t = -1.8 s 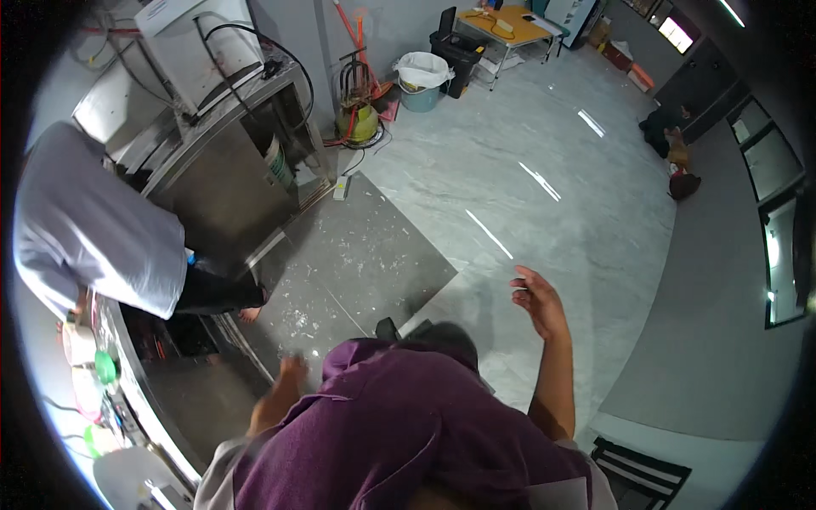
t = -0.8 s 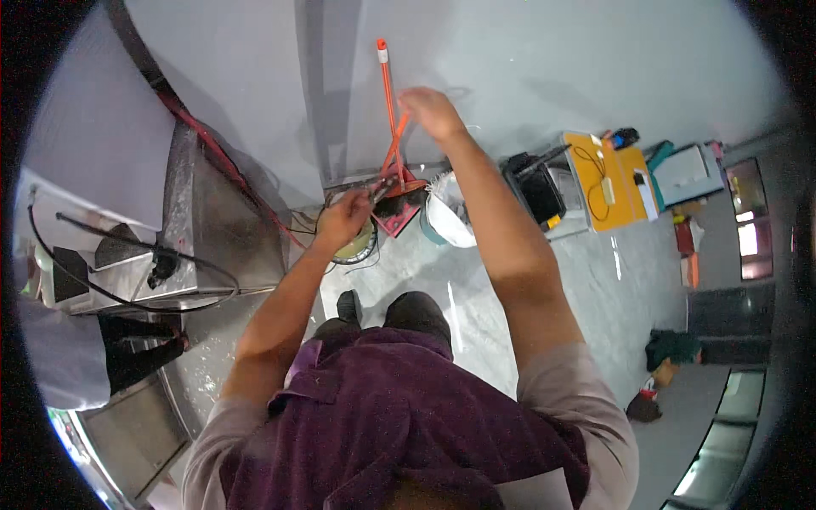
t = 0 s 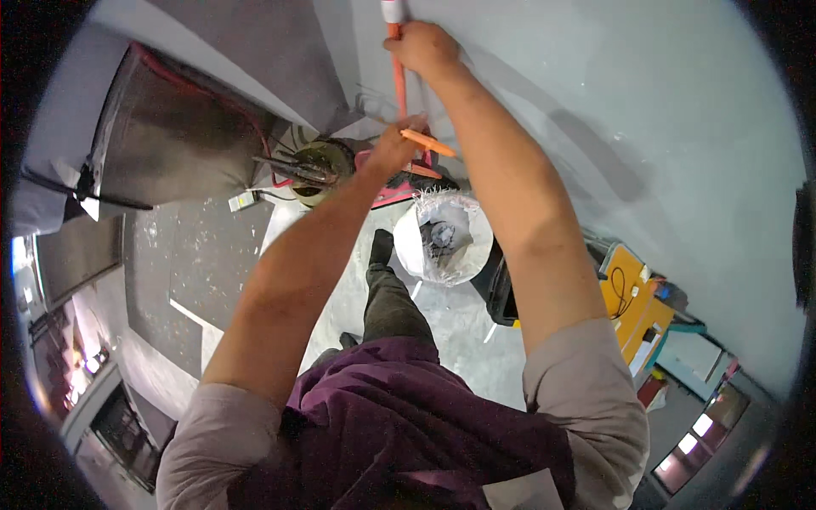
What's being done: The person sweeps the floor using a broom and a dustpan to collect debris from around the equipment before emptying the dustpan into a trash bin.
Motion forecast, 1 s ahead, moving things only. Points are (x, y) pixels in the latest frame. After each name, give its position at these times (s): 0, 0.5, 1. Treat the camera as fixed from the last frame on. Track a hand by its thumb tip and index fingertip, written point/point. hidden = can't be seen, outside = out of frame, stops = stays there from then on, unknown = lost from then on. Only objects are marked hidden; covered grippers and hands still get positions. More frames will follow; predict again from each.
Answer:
orange broom with black bristles: (400, 89) (516, 149) (507, 373)
pink dustpan with orange handle: (393, 178) (379, 214) (348, 320)
left hand: (425, 113)/(427, 134) (282, 231)/(327, 259) (235, 357)/(258, 342)
right hand: (384, 42)/(403, 40) (730, 217)/(700, 147) unknown

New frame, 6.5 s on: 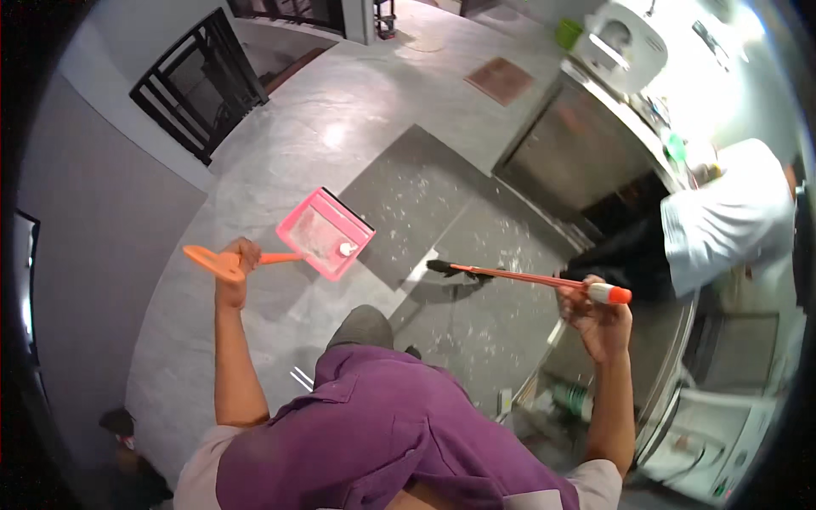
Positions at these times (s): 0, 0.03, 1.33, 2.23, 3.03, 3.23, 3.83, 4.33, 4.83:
orange broom with black bristles: (523, 277) (512, 255) (480, 25) outside outside outside outside outside (410, 6)
pink dustpan with orange handle: (323, 236) (321, 218) outside outside outside outside outside outside outside
left hand: (249, 241)/(244, 262) (252, 230)/(244, 251) outside outside outside outside outside outside outside
right hand: (608, 288)/(586, 292) (601, 251)/(575, 257) (498, 31)/(501, 38) outside outside outside outside outside outside

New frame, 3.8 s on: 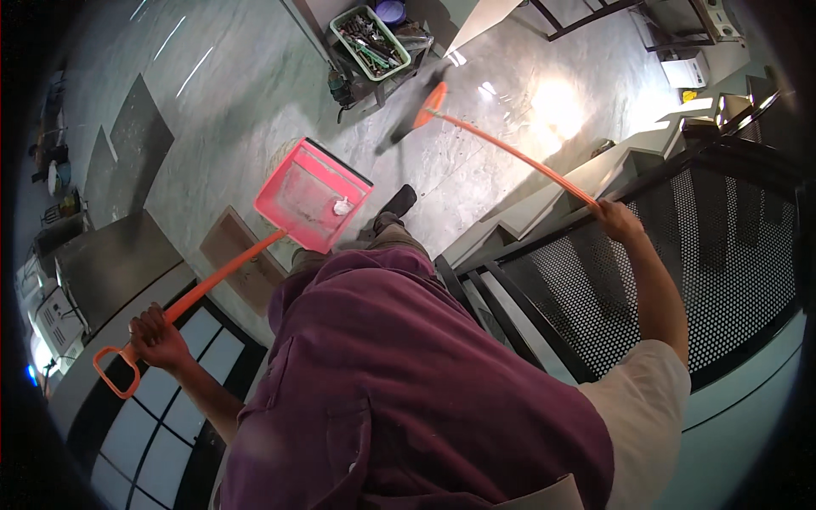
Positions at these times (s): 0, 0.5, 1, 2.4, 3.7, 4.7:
orange broom with black bristles: (513, 150) (372, 163) (395, 168) (475, 168) (485, 127) (559, 137)
pink dustpan with orange handle: (312, 196) (259, 215) (248, 245) (314, 194) (385, 179) (380, 169)
left hand: (131, 321)/(147, 339) (110, 372)/(129, 388) (101, 362)/(121, 379) (175, 227)/(182, 244) (310, 190)/(310, 194) (305, 207)/(305, 209)
right hand: (593, 202)/(600, 207) (436, 180)/(451, 177) (457, 209)/(462, 207) (503, 229)/(507, 236) (499, 179)/(497, 181) (617, 197)/(623, 220)

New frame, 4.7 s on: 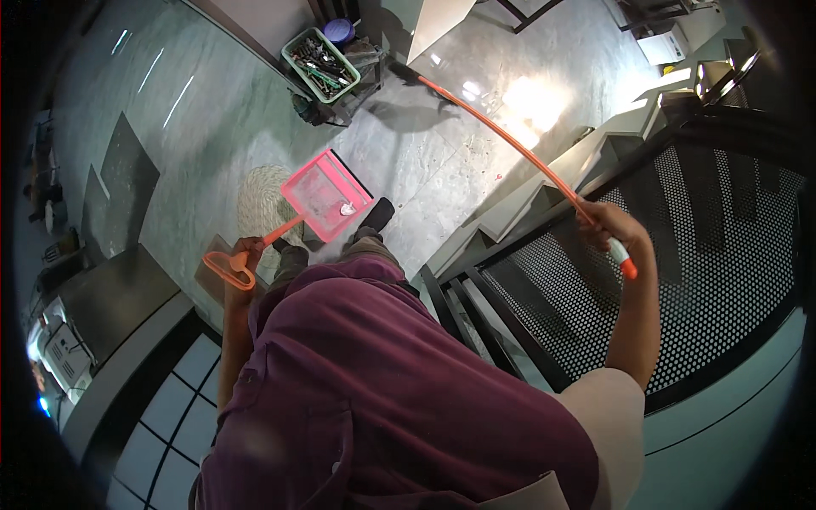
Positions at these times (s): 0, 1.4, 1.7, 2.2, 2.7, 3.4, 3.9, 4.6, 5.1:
orange broom with black bristles: (507, 136) (472, 111) (472, 105) (437, 97) (494, 129) (478, 85) (473, 191) (518, 160) (501, 174)
pink dustpan with orange handle: (326, 196) (327, 214) (323, 213) (329, 215) (324, 223) (340, 196) (357, 173) (400, 120) (383, 122)
left hand: (259, 243)/(262, 243) (273, 259)/(272, 259) (275, 261)/(273, 262) (265, 272)/(264, 273) (271, 266)/(269, 267) (292, 245)/(289, 240) (308, 188)/(308, 186) (325, 155)/(318, 156) (326, 167)/(329, 161)
right hand: (580, 193)/(590, 218) (523, 149)/(532, 166) (525, 146)/(530, 165) (464, 111)/(470, 123) (544, 158)/(550, 171) (476, 113)/(478, 120) (477, 261)/(471, 276) (486, 184)/(481, 192) (466, 241)/(462, 251)

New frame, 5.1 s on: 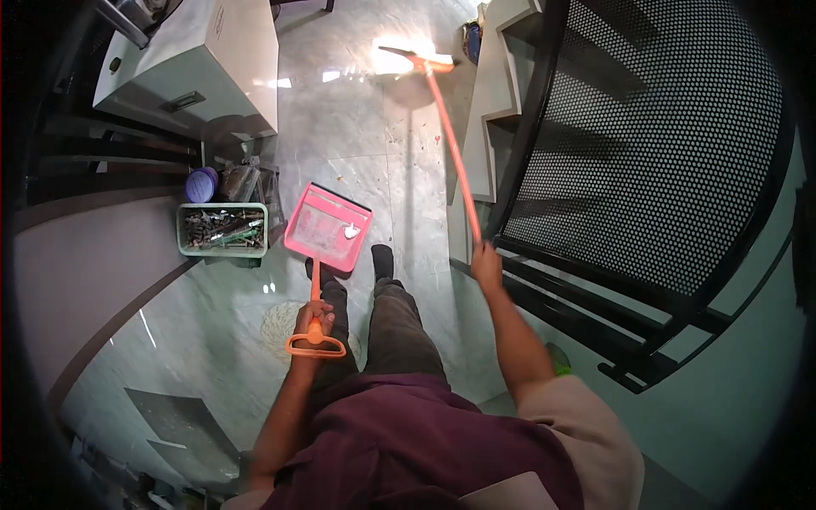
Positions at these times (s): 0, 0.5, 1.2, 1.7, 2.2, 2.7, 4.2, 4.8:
orange broom with black bristles: (455, 153) (432, 202) (431, 370) (454, 309) (462, 383) (435, 383) (508, 128) (511, 93)
pink dustpan with orange handle: (328, 228) (328, 241) (344, 254) (354, 271) (363, 273) (370, 301) (373, 194) (369, 178)
left hand: (331, 314)/(327, 306) (329, 315)/(323, 314) (307, 297)/(304, 296) (293, 300)/(289, 301) (286, 314)/(285, 314) (290, 317)/(291, 315) (348, 197)/(342, 204) (349, 169)/(342, 178)
right hand: (478, 238)/(481, 245) (412, 266)/(417, 273) (463, 452)/(462, 457) (485, 381)/(489, 383) (490, 453)/(494, 457) (449, 453)/(451, 459) (534, 113)/(530, 111) (553, 79)/(555, 75)

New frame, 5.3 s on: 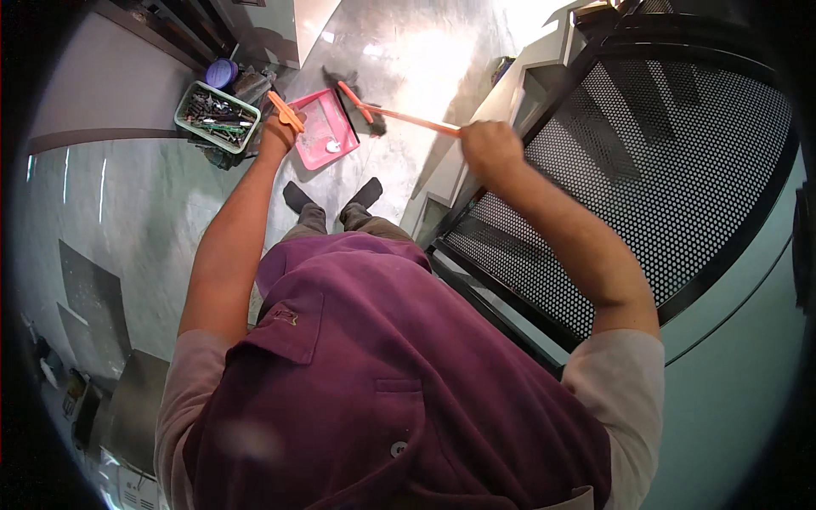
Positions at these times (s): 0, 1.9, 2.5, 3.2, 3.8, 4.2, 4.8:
orange broom with black bristles: (414, 120) (428, 98) (463, 116) (447, 115) (424, 147) (460, 126) (441, 137)
pink dustpan with orange handle: (321, 130) (339, 154) (341, 166) (333, 177) (326, 183) (323, 187) (321, 195)
left hand: (300, 118)/(298, 116) (314, 169)/(310, 170) (320, 164)/(315, 167) (310, 178)/(303, 181) (307, 175)/(304, 178) (308, 178)/(305, 183) (302, 194)/(297, 200)
right hand: (472, 138)/(474, 139) (501, 99)/(503, 100) (536, 124)/(538, 124) (548, 108)/(549, 97) (526, 149)/(527, 139) (551, 140)/(559, 137) (555, 139)/(557, 130)

